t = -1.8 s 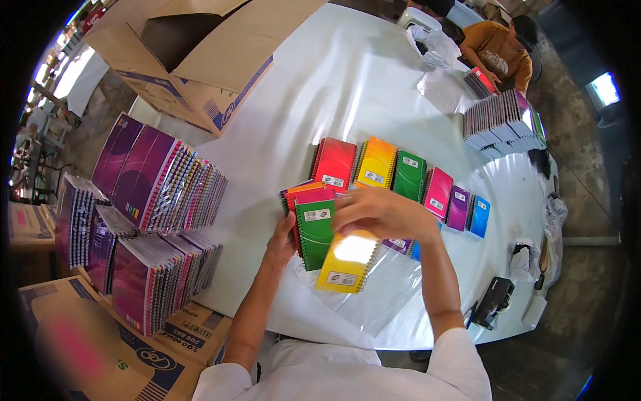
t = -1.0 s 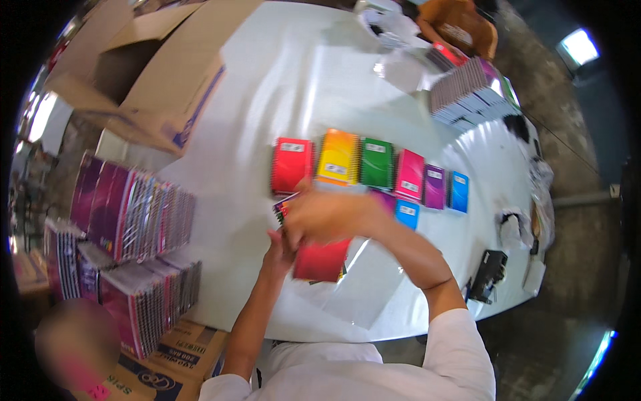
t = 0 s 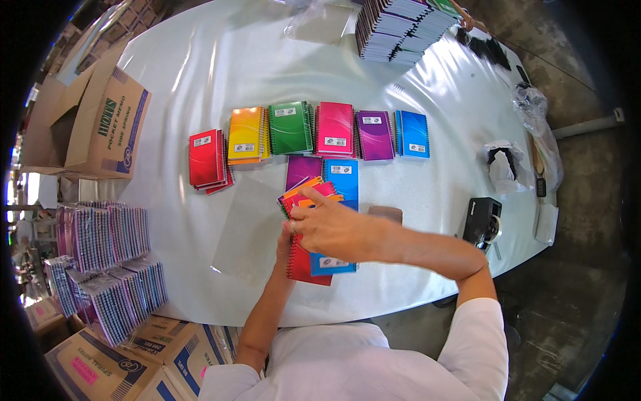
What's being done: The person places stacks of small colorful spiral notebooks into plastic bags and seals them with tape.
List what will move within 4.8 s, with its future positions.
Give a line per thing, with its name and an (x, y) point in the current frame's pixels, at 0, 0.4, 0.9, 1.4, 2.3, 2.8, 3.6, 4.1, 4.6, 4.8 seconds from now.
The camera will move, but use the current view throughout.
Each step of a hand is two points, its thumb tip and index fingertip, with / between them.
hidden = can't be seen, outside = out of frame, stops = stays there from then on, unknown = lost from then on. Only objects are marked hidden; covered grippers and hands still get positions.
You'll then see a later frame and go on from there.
stack of small colorful spiral notebooks: (312, 233) (310, 251) (293, 264) (331, 259) (282, 260) stops
blue spiral notebook: (333, 251) (319, 271) (322, 275) (324, 278) (280, 264) stops
clear plastic wrapping sheet: (268, 241) (268, 241) (268, 241) (270, 251) (281, 271) (281, 271) (288, 269) (286, 271) stops
left hand: (281, 221)/(313, 208) (303, 280)/(295, 219) (292, 285)/(276, 222) (281, 273)/(279, 247) (270, 259)/(267, 248) (273, 266)/(267, 250) (251, 262)/(252, 247) (283, 265)/(268, 237) stops
right hand: (330, 242)/(307, 236) (312, 281)/(324, 233) (292, 279)/(306, 245) (317, 282)/(339, 251) (278, 263)/(300, 247) (288, 265)/(303, 246) (345, 270)/(350, 269) (290, 286)/(287, 285) (326, 269)/(332, 254) (323, 256)/(318, 241)

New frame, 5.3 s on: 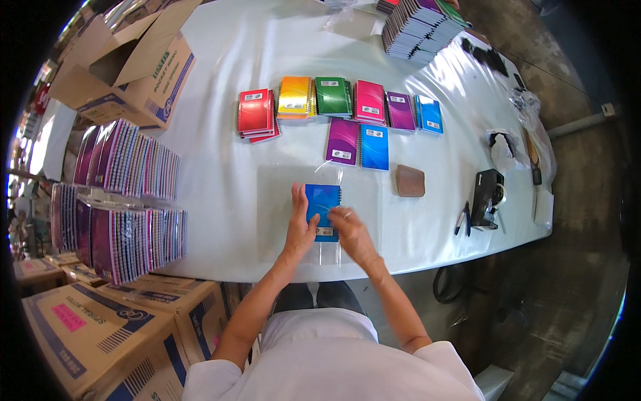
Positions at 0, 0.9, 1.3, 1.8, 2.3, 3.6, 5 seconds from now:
left hand: (316, 214)/(301, 183) (307, 237)/(288, 207) (306, 206)/(317, 164) (308, 202)/(327, 201) (316, 206)/(334, 201) (315, 192)/(355, 173) (327, 178)/(324, 135)
right hand: (338, 219)/(334, 210) (311, 222)/(316, 222) (311, 222)/(320, 221) (314, 224)/(317, 220) (339, 238)/(324, 226) (492, 221)/(489, 221) (329, 216)/(348, 208)

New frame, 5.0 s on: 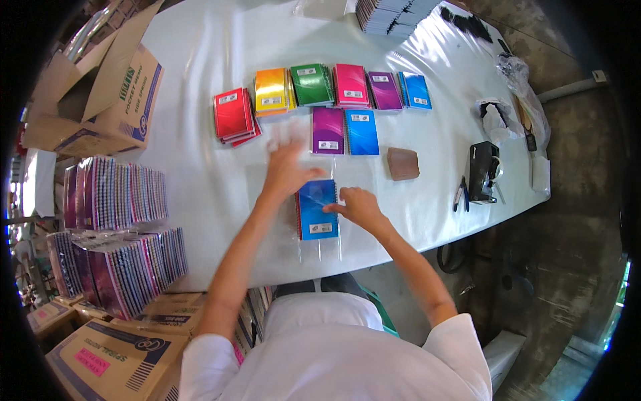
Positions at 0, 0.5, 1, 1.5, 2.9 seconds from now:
stack of small colorful spiral notebooks: (317, 210) (327, 212) (332, 200) (333, 197) (328, 203)
clear plastic wrapping sheet: (319, 213) (327, 215) (332, 204) (333, 197) (330, 204)
left hand: (317, 173)/(307, 129) (318, 230)/(293, 188) (319, 223)/(323, 205) (328, 201)/(332, 182) (304, 218)/(327, 193)
right hand: (324, 210)/(343, 199) (329, 231)/(351, 193) (338, 230)/(350, 205) (346, 201)/(350, 192) (485, 215)/(488, 217)

